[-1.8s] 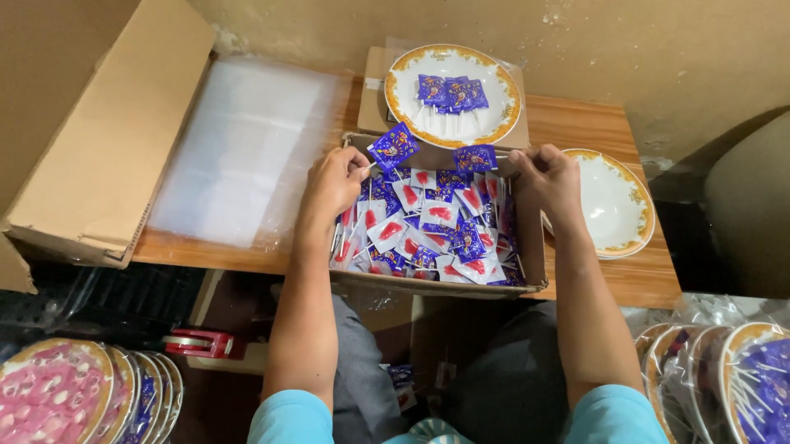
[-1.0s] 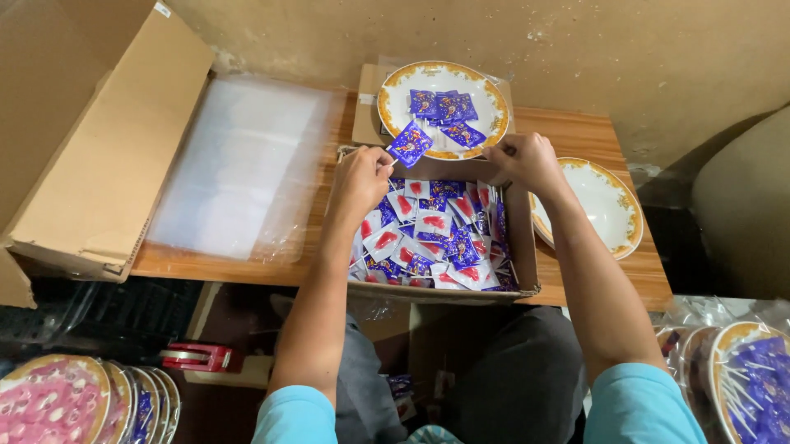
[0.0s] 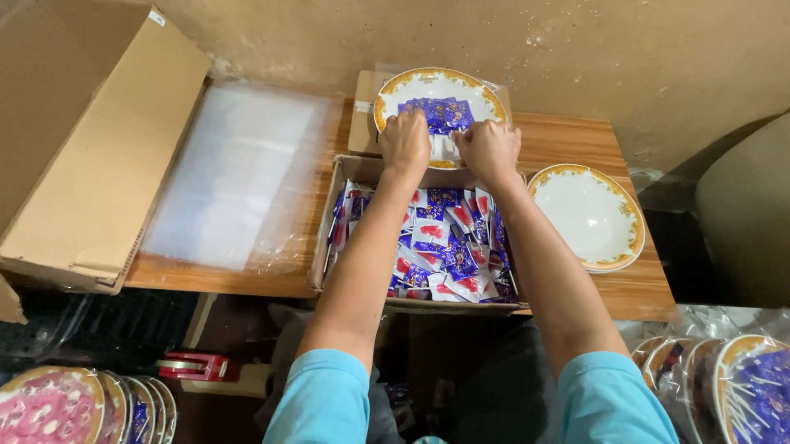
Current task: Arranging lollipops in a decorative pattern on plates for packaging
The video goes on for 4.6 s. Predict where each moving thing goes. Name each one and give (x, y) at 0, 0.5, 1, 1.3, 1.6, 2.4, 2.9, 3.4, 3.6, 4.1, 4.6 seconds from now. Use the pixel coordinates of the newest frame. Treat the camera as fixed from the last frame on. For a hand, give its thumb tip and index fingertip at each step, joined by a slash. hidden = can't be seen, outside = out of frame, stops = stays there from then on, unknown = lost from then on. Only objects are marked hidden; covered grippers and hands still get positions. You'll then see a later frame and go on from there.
purple-wrapped lollipop: hidden hidden (395, 211) (393, 192) (397, 156) (418, 137) (412, 114) hidden hidden hidden hidden
purple-wrapped lollipop: hidden hidden hidden (489, 203) (485, 145) (482, 110) (462, 119) hidden hidden hidden hidden
purple-wrapped lollipop: hidden hidden hidden hidden hidden hidden hidden hidden hidden (395, 210) (387, 163)
purple-wrapped lollipop: hidden hidden hidden hidden hidden hidden hidden hidden hidden (473, 204) (469, 155)
left hand: (419, 131)/(420, 128) (382, 193)/(389, 186) (367, 205)/(377, 201) (365, 189)/(368, 185) (368, 166)/(367, 165) (398, 156)/(393, 153) (426, 127)/(420, 123) (397, 203)/(396, 206) (422, 213)/(414, 207) (374, 212)/(374, 210) (368, 186)/(371, 188)
right hand: (458, 137)/(468, 143) (477, 217)/(478, 216) (466, 241)/(475, 238) (512, 221)/(519, 219) (506, 173)/(509, 171) (497, 129)/(496, 132) (472, 133)/(476, 134) (472, 204)/(473, 205) (484, 205)/(490, 207) (477, 228)/(486, 229) (489, 183)/(491, 181)

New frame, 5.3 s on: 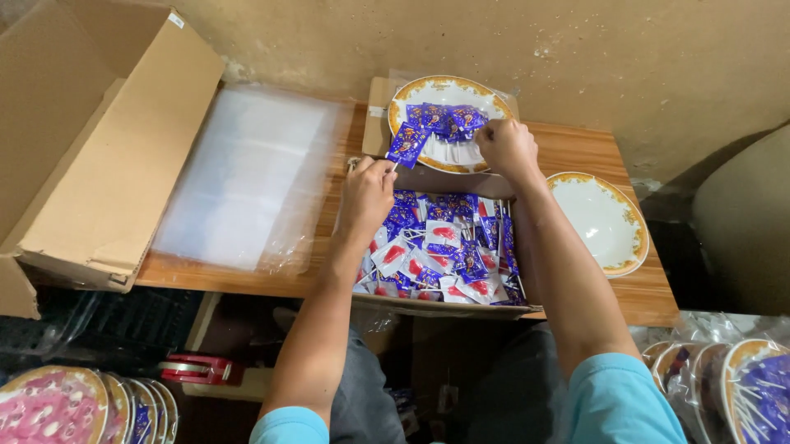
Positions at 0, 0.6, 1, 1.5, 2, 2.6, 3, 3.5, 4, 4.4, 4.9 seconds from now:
purple-wrapped lollipop: (407, 144) (428, 120) (422, 117) hidden hidden hidden hidden hidden hidden hidden hidden
purple-wrapped lollipop: hidden hidden hidden hidden (401, 199) (408, 201) (411, 172) (416, 156) (442, 138) (424, 117) hidden
purple-wrapped lollipop: hidden hidden hidden hidden hidden (459, 214) (471, 193) (486, 138) (489, 115) (480, 123) hidden
left hand: (394, 174)/(395, 171) (428, 146)/(431, 139) (423, 140)/(424, 133) (388, 186)/(392, 183) (375, 210)/(377, 201) (381, 199)/(384, 194) (390, 188)/(386, 189) (397, 182)/(397, 178) (430, 158)/(432, 154) (433, 139)/(434, 131) (379, 166)/(382, 165)
right hand: (480, 135)/(481, 140) (480, 137)/(479, 144) (474, 137)/(472, 135) (497, 192)/(495, 191) (480, 216)/(478, 197) (486, 204)/(484, 198) (502, 207)/(507, 200) (510, 156)/(512, 158) (517, 134)/(519, 135) (489, 143)/(493, 143) (510, 171)/(508, 172)

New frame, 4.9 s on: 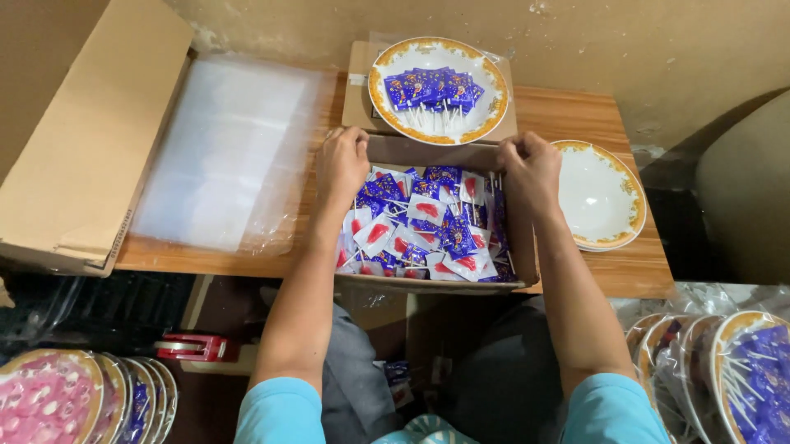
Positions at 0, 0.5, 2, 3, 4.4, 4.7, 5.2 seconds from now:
purple-wrapped lollipop: hidden (398, 187) (449, 126) hidden hidden hidden hidden
purple-wrapped lollipop: (472, 187) (471, 189) (485, 87) hidden hidden hidden hidden
purple-wrapped lollipop: hidden hidden hidden hidden (412, 174) (415, 165) (401, 124)
purple-wrapped lollipop: hidden hidden hidden hidden (459, 185) (470, 190) (456, 114)
left hand: (362, 143)/(366, 142) (385, 199)/(392, 198) (422, 156)/(433, 148) (373, 134)/(371, 134) (376, 189)/(379, 188) (382, 185)/(385, 184) (384, 164)/(385, 158)
right hand: (503, 145)/(501, 147) (471, 210)/(477, 210) (500, 104)/(500, 103) (501, 121)/(500, 128) (469, 191)/(469, 182) (500, 202)/(502, 200) (473, 133)/(479, 129)

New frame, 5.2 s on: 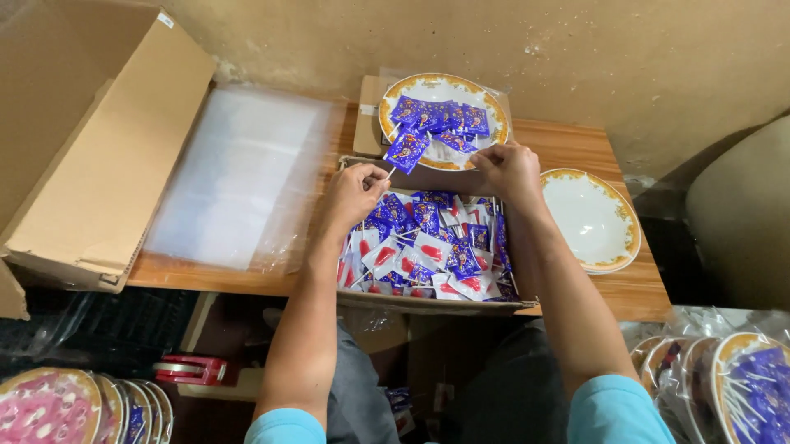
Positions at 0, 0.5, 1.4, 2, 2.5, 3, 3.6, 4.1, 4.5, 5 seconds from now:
purple-wrapped lollipop: (406, 149) (408, 144) (413, 132) hidden hidden hidden hidden hidden hidden hidden
purple-wrapped lollipop: (456, 142) (455, 117) hidden hidden hidden hidden hidden hidden hidden hidden
purple-wrapped lollipop: hidden hidden hidden hidden hidden (402, 216) (391, 211) (408, 158) (417, 136) (425, 117)
purple-wrapped lollipop: hidden hidden hidden hidden (452, 212) (457, 211) (476, 170) (470, 126) (473, 122) (463, 118)
left hand: (389, 185)/(390, 180) (401, 176)/(403, 169) (397, 146)/(400, 136) (373, 189)/(377, 184) (401, 229)/(402, 231) (406, 202)/(410, 196) (355, 223)/(361, 223) (383, 187)/(390, 182) (406, 159)/(411, 152) (430, 147)/(434, 144)
right hand: (472, 159)/(477, 155) (466, 127)/(466, 131) (412, 141)/(423, 111) (480, 145)/(466, 142) (454, 235)/(464, 232) (472, 226)/(475, 225) (497, 196)/(496, 200) (476, 147)/(480, 150) (482, 135)/(486, 138) (452, 137)/(453, 140)

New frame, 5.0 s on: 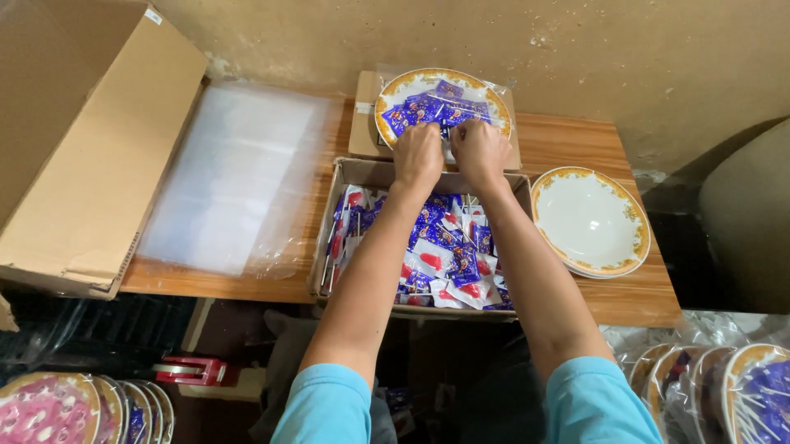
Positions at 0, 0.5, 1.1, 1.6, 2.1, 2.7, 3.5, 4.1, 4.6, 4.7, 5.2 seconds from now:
purple-wrapped lollipop: hidden hidden hidden hidden hidden (403, 160) (420, 122) hidden hidden hidden hidden
purple-wrapped lollipop: hidden hidden hidden (451, 217) (455, 213) (475, 149) (476, 119) hidden hidden hidden hidden
left hand: (431, 145)/(435, 141) (421, 163)/(428, 156) (382, 150)/(383, 148) (396, 217)/(392, 219) (410, 221)/(397, 220) (384, 187)/(384, 197) (419, 145)/(416, 141) (406, 128)/(398, 99) (421, 167)/(403, 114) (421, 163)/(405, 118) (406, 160)/(399, 131)
right hand: (454, 133)/(455, 137) (471, 113)/(468, 112) (491, 150)/(484, 147) (464, 237)/(472, 234) (471, 231)/(478, 227) (495, 175)/(499, 173) (486, 142)/(490, 138) (480, 135)/(497, 112) (466, 154)/(474, 138) (469, 154)/(476, 144) (432, 152)/(430, 143)

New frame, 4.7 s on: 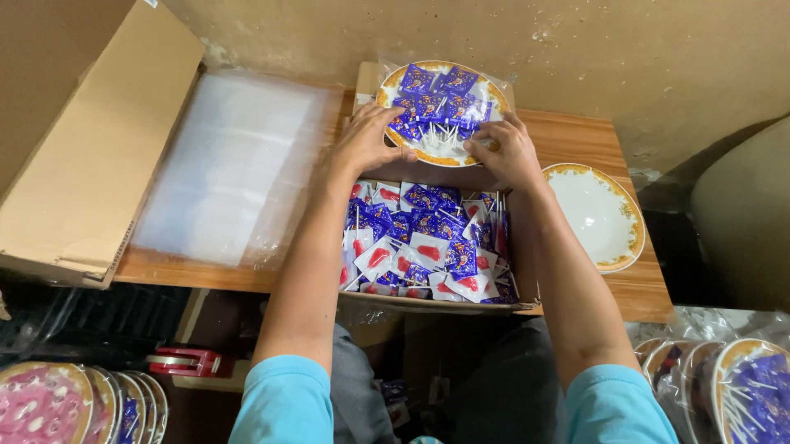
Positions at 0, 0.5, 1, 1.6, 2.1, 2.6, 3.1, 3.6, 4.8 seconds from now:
purple-wrapped lollipop: hidden hidden hidden (386, 193) (384, 194) (406, 142) (424, 136) (423, 112) hidden
purple-wrapped lollipop: hidden hidden hidden (428, 219) (424, 201) (469, 133) (464, 117) (456, 121) hidden
left hand: (418, 157)/(403, 110) (404, 153)/(397, 123) (386, 170)/(388, 153) (360, 203)/(368, 197) (357, 197)/(361, 202) (364, 158)/(366, 159) (405, 163)/(410, 156) (422, 135)/(424, 131) (417, 158)/(391, 104)
right hand: (466, 148)/(474, 138) (430, 145)/(428, 136) (431, 130)/(435, 107) (446, 221)/(447, 216) (453, 220)/(451, 213) (486, 160)/(490, 156) (497, 128)/(501, 126) (464, 137)/(469, 133) (497, 136)/(508, 122)

